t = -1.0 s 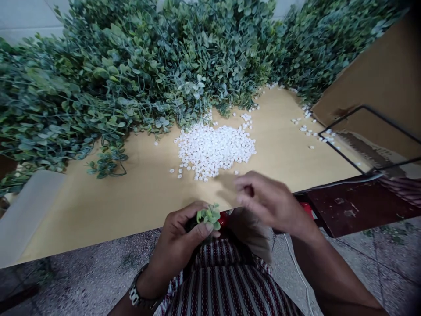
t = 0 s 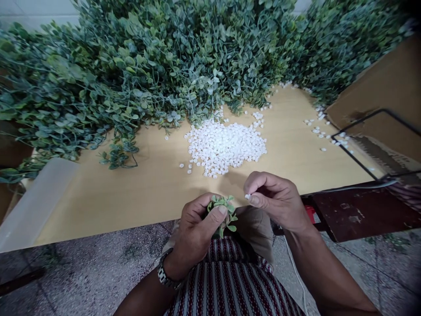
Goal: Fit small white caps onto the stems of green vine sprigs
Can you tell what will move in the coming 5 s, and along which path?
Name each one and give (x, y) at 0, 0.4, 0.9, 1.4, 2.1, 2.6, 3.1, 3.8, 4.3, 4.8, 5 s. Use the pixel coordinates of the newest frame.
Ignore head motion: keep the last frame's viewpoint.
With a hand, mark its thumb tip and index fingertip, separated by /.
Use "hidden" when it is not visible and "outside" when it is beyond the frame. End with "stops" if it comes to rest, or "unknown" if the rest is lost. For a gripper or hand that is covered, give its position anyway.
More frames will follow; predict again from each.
green vine sprig: (224, 213) (229, 212) (229, 213) (228, 212) (228, 212) (228, 211) (228, 210) (226, 209) (228, 212) (232, 211) (236, 209)
small white cap: (248, 197) (248, 199) (246, 199) (245, 199) (245, 199) (243, 199) (241, 200) (237, 200) (237, 196) (246, 201) (249, 201)
left hand: (229, 207)/(231, 213) (240, 211)/(240, 208) (239, 204)/(240, 208) (237, 203)/(238, 210) (238, 203)/(240, 210) (237, 201)/(239, 208) (235, 200)/(237, 206) (234, 202)/(236, 209) (229, 200)/(225, 210) (232, 203)/(240, 208) (233, 202)/(245, 202)
right hand: (247, 197)/(251, 197) (247, 202)/(252, 201) (246, 204)/(252, 203) (244, 204)/(251, 203) (244, 203)/(249, 204) (242, 204)/(243, 203) (238, 206)/(239, 207) (236, 211)/(234, 210) (232, 168)/(232, 173) (233, 173)/(230, 177) (241, 173)/(237, 175)

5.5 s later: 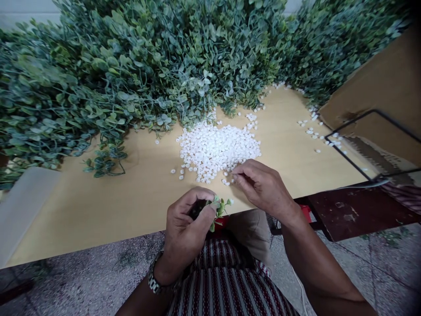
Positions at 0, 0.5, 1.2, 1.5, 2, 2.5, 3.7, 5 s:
green vine sprig: (216, 210) (216, 208) (226, 207) (230, 212) (231, 211) (227, 211) (228, 220) (226, 219)
small white cap: (230, 202) (234, 201) (239, 199) hidden hidden hidden hidden hidden
small white cap: (232, 181) (235, 183) (247, 194) (245, 204) (242, 210) (239, 211) (243, 217) (240, 219)
left hand: (212, 202)/(214, 203) (216, 207)/(218, 205) (222, 202)/(225, 209) (229, 206)/(234, 212) (229, 207)/(235, 213) (227, 211)/(236, 215) (229, 217)/(238, 223) (230, 217)/(238, 226)
right hand: (237, 176)/(233, 179) (239, 184)/(230, 183) (246, 192)/(246, 194) (245, 202)/(243, 206) (243, 208)/(239, 210) (240, 208)/(237, 211) (242, 215)/(239, 217) (243, 215)/(240, 219)

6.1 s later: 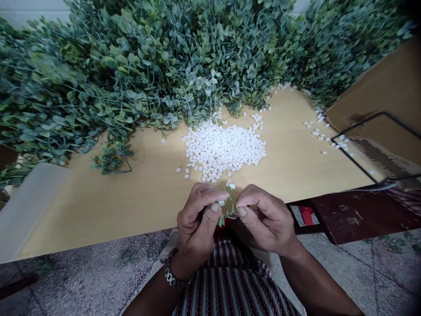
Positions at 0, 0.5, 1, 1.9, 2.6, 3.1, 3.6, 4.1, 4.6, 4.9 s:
green vine sprig: (226, 206) (221, 218) (211, 212) (221, 203) (221, 204) (232, 209) (233, 212) (229, 210) stops
small white cap: (232, 186) (226, 204) (221, 220) hidden hidden hidden hidden hidden hidden hidden
small white cap: hidden (226, 183) (226, 183) (226, 183) (240, 193) (242, 210) (239, 212) (233, 212) stops
left hand: (217, 208)/(228, 201) (216, 227)/(226, 223) (210, 203)/(213, 212) (220, 200)/(225, 205) (222, 203)/(226, 207) (233, 210)/(242, 214) (230, 212)/(239, 218) (228, 209)/(235, 217) stops
right hand: (240, 209)/(239, 216) (239, 219)/(233, 223) (232, 182)/(226, 183) (240, 182)/(235, 182) (241, 193)/(241, 194) (243, 208)/(243, 208) (240, 211)/(240, 212) (236, 210)/(235, 213) stops

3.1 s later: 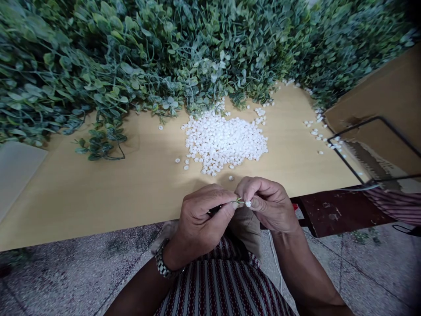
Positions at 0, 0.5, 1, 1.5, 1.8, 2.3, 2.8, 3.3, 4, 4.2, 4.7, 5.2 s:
green vine sprig: (237, 203) (237, 206) (233, 204) (231, 202) (231, 203) (230, 202) (229, 202) (237, 221) (250, 221) hidden hidden hidden
green vine sprig: (101, 142) (101, 142) (101, 142) (101, 142) (101, 142) (101, 142) (101, 142) (101, 142) (101, 142) (101, 142) (101, 142) (118, 174)
small white cap: (248, 204) (245, 207) (238, 206) (235, 203) (234, 204) (233, 202) (237, 199) (249, 203) hidden hidden hidden hidden
left hand: (237, 204)/(248, 209) (233, 206)/(244, 212) (231, 202)/(239, 211) (229, 202)/(236, 212) (229, 201)/(236, 213) (227, 201)/(234, 210) (232, 201)/(237, 205) (245, 201)/(244, 204) (248, 221)/(256, 227) (245, 208)/(256, 210) (117, 188)/(127, 200) (103, 194)/(108, 191)
right hand: (247, 202)/(247, 202) (244, 205)/(244, 206) (240, 204)/(239, 207) (238, 200)/(237, 203) (237, 202)/(237, 206) (234, 200)/(236, 205) (241, 198)/(235, 194) (254, 199)/(251, 197) (261, 182)/(256, 184) (247, 180)/(241, 181) (227, 187)/(226, 185) (231, 189)/(228, 185)

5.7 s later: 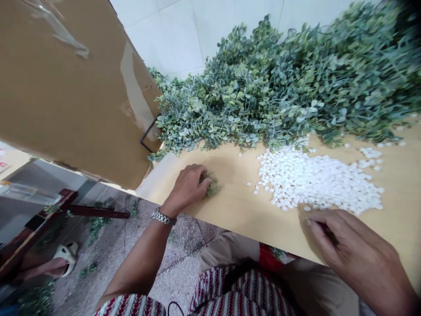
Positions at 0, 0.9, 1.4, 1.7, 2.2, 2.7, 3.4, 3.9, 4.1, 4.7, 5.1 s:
green vine sprig: (210, 183) (326, 268) (344, 285) (350, 290) (325, 250) (312, 256) (312, 259) (314, 260) (315, 261) (317, 269) (316, 269)
small white cap: hidden (337, 245) (361, 263) (364, 275) (327, 218) hidden hidden hidden hidden hidden hidden
small white cap: hidden hidden hidden hidden hidden hidden (331, 212) (328, 212) (336, 225) (339, 236) (335, 238)
left hand: (208, 180)/(210, 177) (319, 243)/(320, 249) (330, 249)/(337, 254) (343, 261)/(352, 275) (315, 224)/(314, 231) (307, 222)/(307, 227) (305, 222)/(306, 229) (306, 223)/(306, 230) (309, 224)/(309, 230) (319, 233)/(318, 236) (318, 233)/(320, 240)
right hand: (312, 227)/(310, 225) (340, 246)/(337, 248) (360, 260)/(361, 264) (364, 268)/(362, 273) (344, 226)/(334, 227) (334, 211)/(321, 210) (343, 217)/(327, 211) (336, 217)/(328, 216) (336, 227)/(341, 231) (334, 240)/(341, 238) (333, 243)/(339, 241)

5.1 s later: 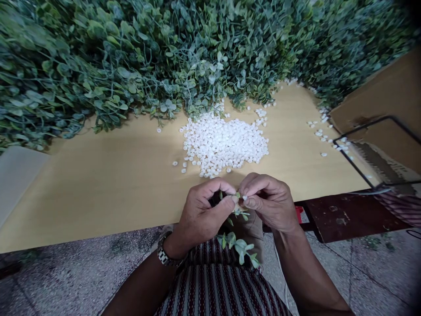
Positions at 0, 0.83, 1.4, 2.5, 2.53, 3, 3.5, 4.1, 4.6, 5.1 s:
green vine sprig: (236, 233) (235, 236) (235, 235) (237, 211) (237, 211) (242, 219) (243, 217) (241, 220) (240, 220) (239, 224)
small white cap: (245, 197) (241, 203) (236, 201) (222, 185) (222, 186) (233, 191) (230, 193) (231, 197) (232, 197) (229, 200)
small white cap: hidden hidden hidden (242, 184) (244, 188) (244, 198) (247, 199) (245, 202) (243, 203) (240, 204)
left hand: (234, 198)/(236, 203) (235, 200)/(237, 209) (235, 199)/(236, 208) (227, 192)/(228, 195) (227, 191)/(228, 196) (238, 199)/(237, 198) (232, 198)/(235, 204) (231, 200)/(235, 206) (236, 202)/(242, 203) (235, 202)/(240, 206)
right hand: (244, 202)/(248, 198) (241, 209)/(246, 203) (237, 205)/(241, 203) (241, 182)/(241, 186) (243, 185)/(243, 189) (246, 194)/(245, 196) (249, 195)/(248, 199) (247, 198)/(246, 201) (245, 199)/(245, 202) (242, 200)/(242, 203)

